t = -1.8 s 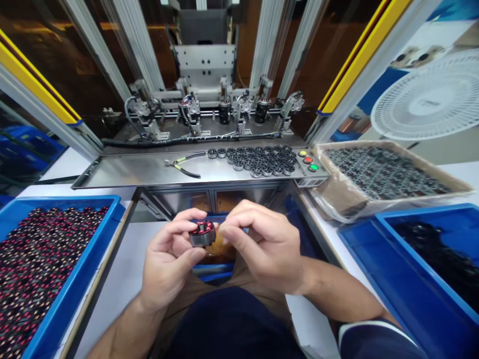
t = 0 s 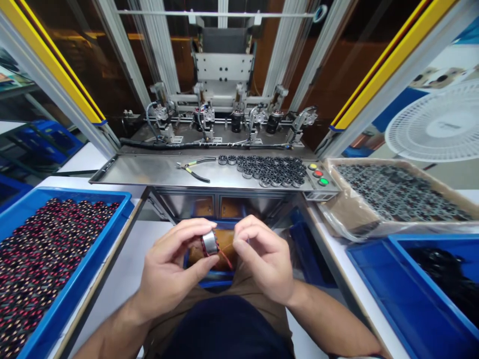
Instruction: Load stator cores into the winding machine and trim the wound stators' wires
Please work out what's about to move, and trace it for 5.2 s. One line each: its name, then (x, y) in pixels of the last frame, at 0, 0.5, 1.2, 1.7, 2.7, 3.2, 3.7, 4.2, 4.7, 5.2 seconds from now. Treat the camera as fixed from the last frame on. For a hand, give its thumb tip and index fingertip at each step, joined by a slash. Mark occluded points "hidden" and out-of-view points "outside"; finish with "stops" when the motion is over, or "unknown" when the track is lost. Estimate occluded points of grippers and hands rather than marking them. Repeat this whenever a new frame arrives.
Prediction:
red-wire wound stator: (210, 243) (213, 261) (187, 262) (155, 242) (166, 236) (186, 237) (184, 238) (180, 244) (180, 249) (186, 256)
green-and-black wire cutters: (192, 168) (192, 168) (192, 168) (189, 167) (219, 227) (221, 270) (215, 269) (215, 273) stops
left hand: (213, 258)/(212, 230) (205, 272)/(220, 251) (186, 275)/(194, 253) (159, 254)/(159, 226) (174, 243)/(169, 219) (192, 245)/(187, 221) (191, 247)/(185, 224) (180, 247)/(180, 235) (182, 254)/(182, 240) (185, 265)/(186, 252)
right hand: (239, 239)/(239, 248) (233, 253)/(229, 258) (210, 276)/(208, 280) (190, 180)/(190, 156) (218, 249)/(212, 222) (224, 290)/(206, 247) (221, 287)/(201, 250) (223, 290)/(201, 248) (222, 289)/(198, 255) (221, 292)/(199, 250)

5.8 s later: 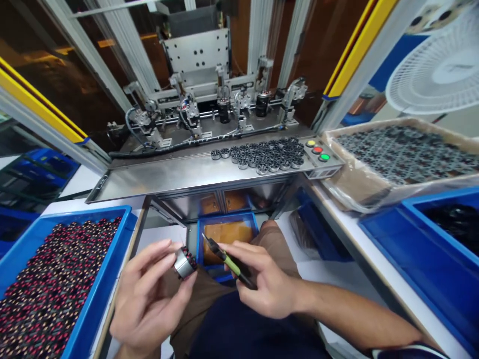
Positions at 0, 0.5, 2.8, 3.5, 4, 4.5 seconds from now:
red-wire wound stator: (185, 263) (190, 256) (64, 292) hidden hidden hidden
green-and-black wire cutters: (228, 262) (232, 286) (159, 174) (152, 172) (161, 174) hidden
left hand: (190, 269)/(173, 253) (186, 264)/(182, 250) (75, 290)/(75, 274) (104, 277)/(112, 263) unknown
right hand: (239, 282)/(215, 245) (254, 325)/(217, 279) (177, 182)/(166, 166) (159, 179)/(161, 173) (203, 186)/(202, 178) outside

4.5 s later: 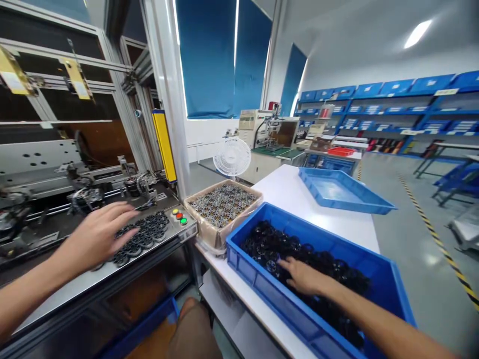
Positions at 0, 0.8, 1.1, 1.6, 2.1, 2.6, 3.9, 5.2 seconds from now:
silver stator core: hidden (231, 190) (231, 215) (238, 283) (244, 295) (241, 293) (236, 308) (218, 298)
black plastic stator cap: hidden hidden hidden (258, 285) (254, 297) (249, 295) (244, 312) (212, 300)
left hand: (137, 231)/(143, 219) (238, 191)/(237, 187) (239, 215)/(238, 207) (251, 301)/(244, 267) (257, 320)/(248, 282) (251, 321)/(242, 281) (248, 326)/(242, 296) (222, 310)/(225, 282)
right hand: (292, 277)/(278, 263) (294, 284)/(288, 285) (284, 272)/(277, 278) (258, 292)/(259, 290) (257, 300)/(255, 286) (252, 307)/(250, 283) (250, 323)/(245, 303) (266, 244)/(263, 243)

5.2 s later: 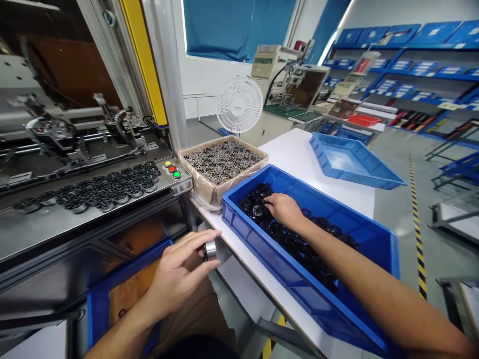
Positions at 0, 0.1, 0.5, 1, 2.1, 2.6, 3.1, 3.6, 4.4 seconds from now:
silver stator core: (210, 250) (210, 249) (225, 254) (229, 258) (231, 264) (228, 270) (11, 221) hidden hidden
black plastic stator cap: (204, 251) (203, 250) (217, 255) (222, 260) (225, 268) hidden hidden hidden hidden
black plastic stator cap: (266, 203) (265, 201) (241, 256) (237, 259) (237, 259) (235, 264) hidden hidden hidden
left hand: (214, 261)/(219, 236) (214, 260)/(217, 232) (235, 268)/(232, 234) (241, 275)/(237, 242) (231, 278)/(220, 229) (228, 283)/(235, 263) (13, 221)/(21, 218) (47, 195)/(26, 174) (237, 147)/(237, 141)
right hand: (266, 204)/(263, 203) (264, 204)/(259, 202) (238, 271)/(243, 269) (242, 264)/(238, 251) (241, 271)/(231, 250) (243, 277)/(234, 257) (241, 254)/(233, 241) (263, 213)/(261, 217) (271, 242)/(267, 241)

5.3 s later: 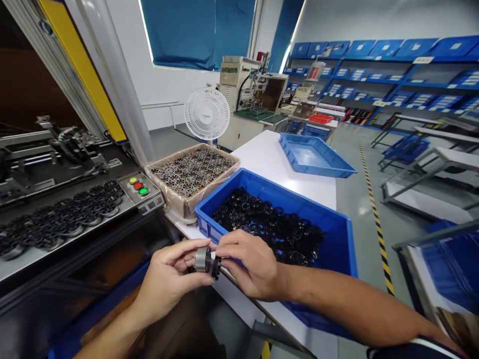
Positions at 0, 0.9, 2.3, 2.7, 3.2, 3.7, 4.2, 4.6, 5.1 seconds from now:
silver stator core: (202, 259) (199, 281) (191, 281) (193, 283) (191, 282) (194, 293) outside hidden hidden
black plastic stator cap: (216, 266) (206, 284) (183, 284) (185, 285) (186, 282) hidden hidden hidden hidden
black plastic stator cap: hidden hidden (200, 282) (202, 283) (200, 286) (199, 297) outside hidden hidden
left hand: (215, 281)/(211, 244) (213, 297)/(211, 257) (207, 303)/(200, 257) (209, 303)/(202, 261) (203, 292)/(205, 254) (199, 307)/(207, 267) outside outside (191, 157)/(190, 149)
right hand: (225, 261)/(215, 255) (209, 302)/(204, 280) (209, 295)/(204, 280) (210, 288)/(200, 273) (207, 296)/(197, 275) (205, 307)/(197, 270) (214, 270)/(202, 252) (228, 220)/(225, 216) (243, 231)/(237, 233)

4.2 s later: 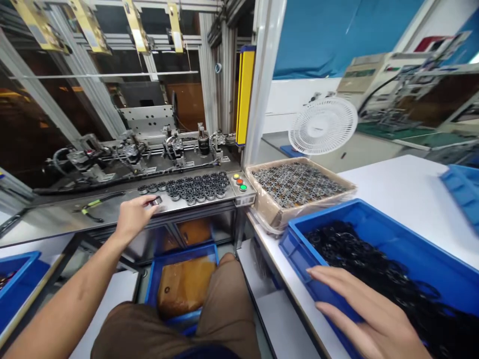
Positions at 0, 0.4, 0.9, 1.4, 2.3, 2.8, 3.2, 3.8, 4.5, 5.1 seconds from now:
silver stator core: hidden hidden hidden hidden (254, 269) (308, 318) (307, 310) (300, 307) (276, 283) (266, 267)
black plastic stator cap: hidden hidden hidden hidden (320, 262) (330, 332) (318, 320) (308, 320) (271, 287) (260, 269)
left hand: (160, 206)/(157, 199) (165, 199)/(165, 198) (298, 172)/(298, 164) (328, 181)/(327, 176) (260, 292)/(260, 258) (325, 356)/(318, 300) (321, 346)/(317, 294) (299, 320)/(301, 286) (283, 298)/(293, 262) (263, 280)/(272, 245)
right hand: (322, 308)/(312, 278) (333, 258)/(326, 251) (346, 285)/(332, 281) (351, 297)/(343, 298) (331, 262)/(322, 252) (338, 329)/(331, 319) (327, 338)/(324, 314) (310, 340)/(306, 293) (349, 267)/(352, 263) (332, 244)/(333, 248)

